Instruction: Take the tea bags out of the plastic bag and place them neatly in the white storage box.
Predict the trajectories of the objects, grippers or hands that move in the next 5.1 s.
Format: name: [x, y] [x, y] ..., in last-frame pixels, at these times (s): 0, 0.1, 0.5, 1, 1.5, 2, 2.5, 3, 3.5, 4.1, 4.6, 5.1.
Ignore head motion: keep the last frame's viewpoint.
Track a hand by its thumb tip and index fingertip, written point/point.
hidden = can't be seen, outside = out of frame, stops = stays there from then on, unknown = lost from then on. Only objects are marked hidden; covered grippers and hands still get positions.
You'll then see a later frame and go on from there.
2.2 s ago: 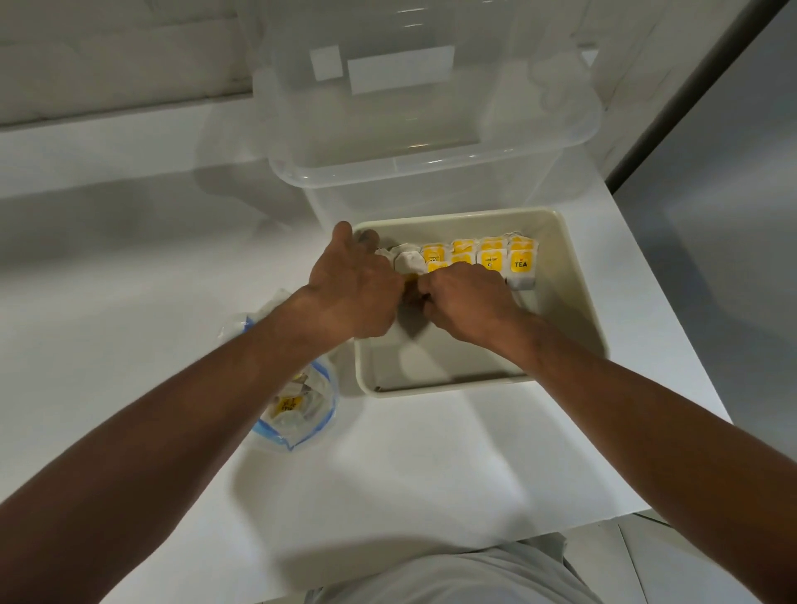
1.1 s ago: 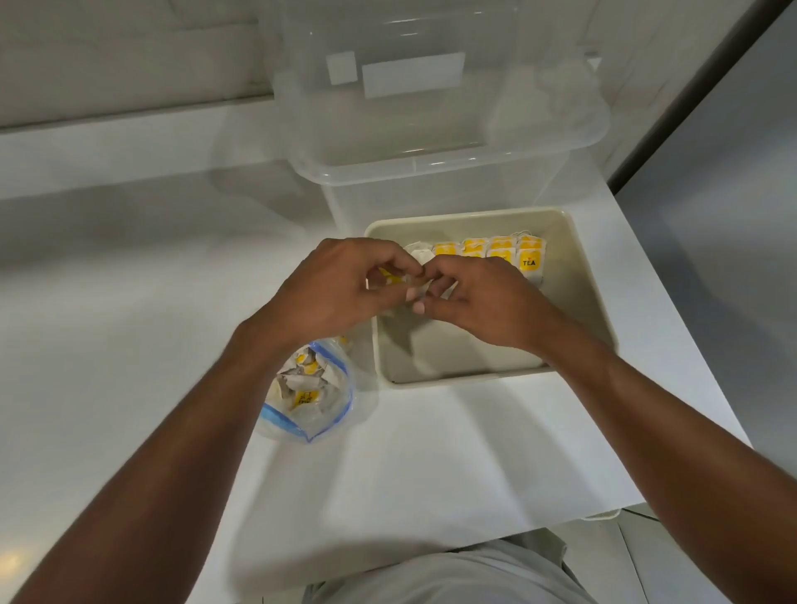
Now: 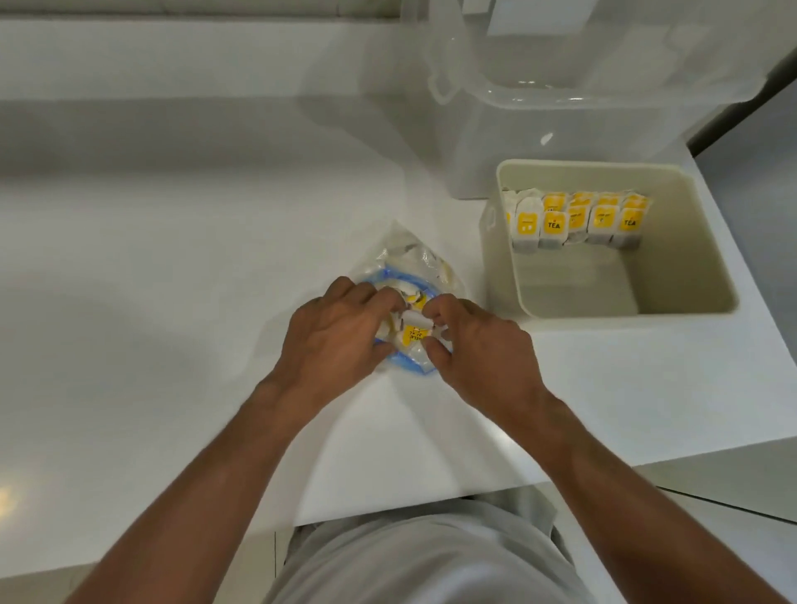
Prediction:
clear zip bag with blue seal: [406, 299] [405, 298] [405, 291] [413, 287] [413, 287] [411, 292] [412, 301] [422, 297] stops
tea bag with yellow tag: [415, 331] [415, 331] [414, 327] [435, 314] [429, 293] [446, 291] [449, 306] [464, 291] [470, 296] [438, 297] [445, 287] [537, 251]
tea bag with yellow tag: hidden hidden hidden hidden hidden hidden hidden [419, 303] [432, 306] [416, 293] [431, 270] [544, 230]
left hand: [389, 356]/[392, 313] [387, 356]/[388, 311] [389, 326]/[398, 306] [431, 332]/[445, 292] [438, 278]/[439, 267] [424, 316]/[416, 315] [424, 314]/[411, 317] [418, 295]/[408, 285] [435, 295]/[431, 281] [424, 260]/[419, 267] [435, 247]/[433, 255] [523, 230]/[526, 222]
right hand: [426, 337]/[430, 310] [424, 339]/[431, 307] [430, 315]/[435, 308] [459, 287]/[453, 286] [420, 319]/[440, 276] [447, 275]/[446, 282] [445, 303]/[458, 287] [464, 273]/[470, 273] [473, 276]/[474, 283] [433, 274]/[441, 275] [448, 269]/[455, 271] [546, 245]/[550, 236]

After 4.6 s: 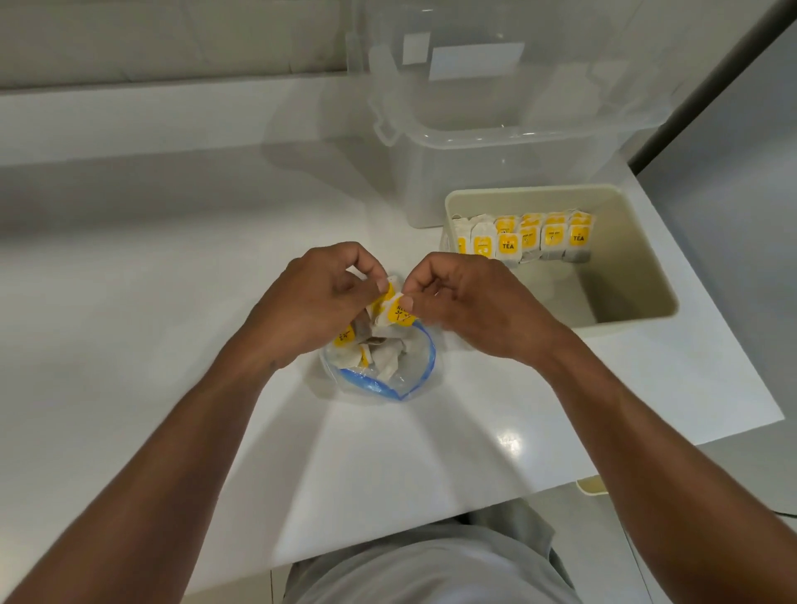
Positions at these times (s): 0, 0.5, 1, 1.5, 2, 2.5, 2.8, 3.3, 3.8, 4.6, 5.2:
tea bag with yellow tag: [398, 316] [489, 275] [587, 222] [591, 265] [571, 246] [566, 247] [573, 246] [557, 241] stops
tea bag with yellow tag: [380, 303] [458, 260] [519, 227] [560, 267] [533, 250] stops
left hand: [387, 279]/[385, 287] [463, 259]/[464, 251] [512, 211]/[519, 208] [555, 257]/[561, 251] [534, 222]/[527, 220] [533, 227]/[527, 221] [530, 255]/[492, 241] [512, 240]/[492, 232] [521, 242]/[499, 238] [533, 255]/[516, 222] [387, 320]/[389, 304]
right hand: [400, 299]/[407, 301] [488, 270]/[491, 261] [588, 211]/[588, 204] [589, 250]/[582, 248] [577, 221]/[560, 221] [572, 225]/[564, 225] [585, 233]/[579, 222] [560, 245]/[555, 234] [559, 245]/[554, 236] [531, 260]/[530, 241] [394, 339]/[394, 326]

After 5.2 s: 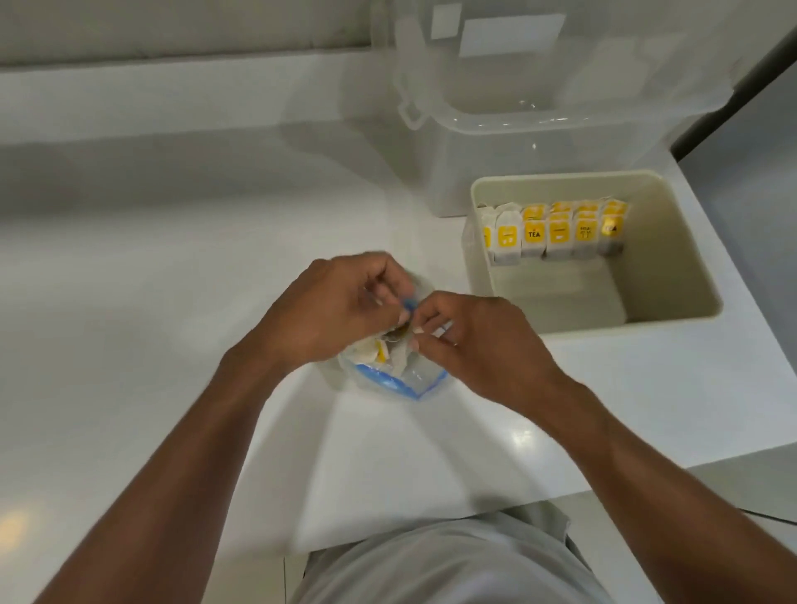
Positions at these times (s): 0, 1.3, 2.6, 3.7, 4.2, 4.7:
clear zip bag with blue seal: [394, 355] [409, 288] stops
tea bag with yellow tag: hidden [454, 254] [452, 251] [465, 265] [475, 279] [472, 267]
tea bag with yellow tag: hidden hidden [410, 283] [423, 264] [420, 272] [425, 241]
left hand: [405, 316]/[408, 300] [400, 264]/[404, 266] [402, 258]/[408, 257] [416, 250]/[423, 244] [419, 278]/[424, 259] [429, 232]/[429, 233]
right hand: [413, 336]/[412, 322] [471, 248]/[468, 249] [456, 242]/[461, 235] [457, 264]/[443, 246] [464, 250]/[464, 253] [468, 270]/[470, 235]

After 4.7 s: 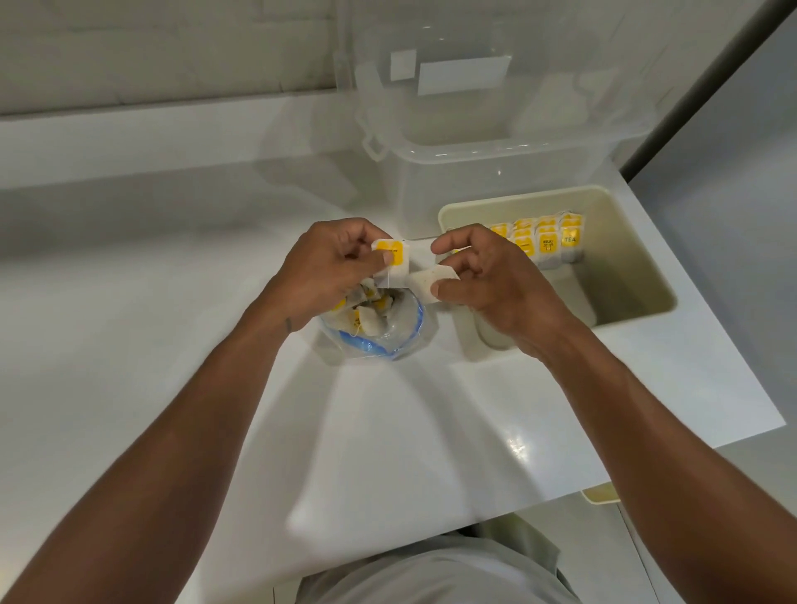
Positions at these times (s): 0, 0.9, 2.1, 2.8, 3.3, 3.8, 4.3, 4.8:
tea bag with yellow tag: [432, 283] [534, 251] [573, 254] hidden hidden [572, 245] stops
tea bag with yellow tag: [391, 262] [513, 239] [567, 249] [549, 252] [544, 255] [472, 280] [463, 281] [458, 278]
left hand: [394, 254]/[394, 254] [502, 228]/[508, 221] [552, 244]/[564, 237] [538, 245]/[549, 240] [543, 253]/[546, 247] [480, 234]/[484, 227] [424, 274]/[426, 274] [400, 283]/[400, 288]
right hand: [432, 287]/[432, 254] [547, 240]/[535, 230] [587, 226]/[574, 230] [587, 247]/[588, 252] [542, 258]/[541, 243] [473, 275]/[475, 268] [464, 276]/[477, 268] [469, 276]/[466, 275]

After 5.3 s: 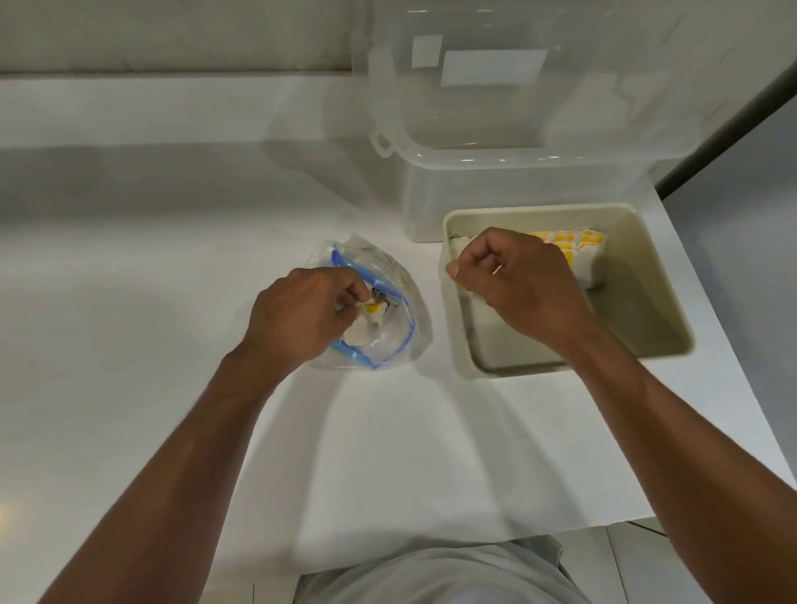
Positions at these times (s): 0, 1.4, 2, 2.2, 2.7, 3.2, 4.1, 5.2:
tea bag with yellow tag: hidden [376, 347] [378, 338] [377, 328] [350, 330] [372, 329] [551, 277] [514, 275]
tea bag with yellow tag: hidden [352, 333] [345, 334] [342, 322] [339, 310] [347, 330] [504, 275] [496, 290]
left hand: [359, 295]/[363, 293] [338, 360]/[337, 347] [345, 318]/[354, 311] [333, 299]/[341, 302] [338, 298]/[344, 305] [344, 304]/[350, 307] [496, 254]/[504, 254] [481, 263]/[483, 260]
right hand: [452, 265]/[467, 273] [383, 343]/[394, 334] [380, 334]/[393, 338] [380, 322]/[393, 332] [356, 326]/[360, 325] [377, 328]/[384, 323] [561, 279]/[566, 272] [518, 284]/[538, 270]

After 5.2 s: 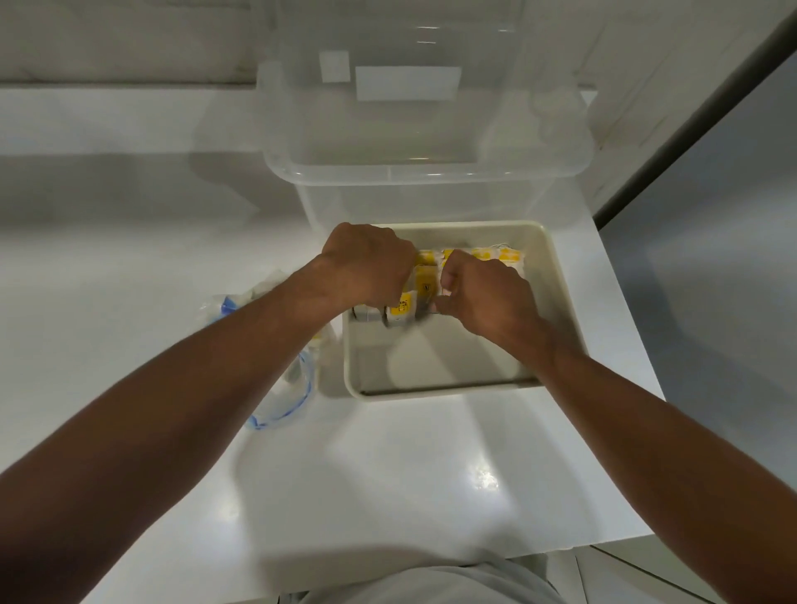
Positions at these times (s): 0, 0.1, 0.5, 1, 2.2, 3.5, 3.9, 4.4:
left hand: [386, 280]/[382, 278] [383, 274]/[379, 276] [390, 266]/[381, 271] [396, 295]/[389, 279] [412, 283]/[390, 264] [240, 364]/[239, 339] [232, 346]/[231, 342] [227, 333]/[231, 336]
right hand: [430, 302]/[450, 288] [431, 305]/[448, 296] [424, 304]/[445, 302] [413, 316]/[429, 301] [433, 294]/[454, 289] [248, 377]/[263, 346] [252, 354]/[269, 343] [252, 353]/[260, 339]

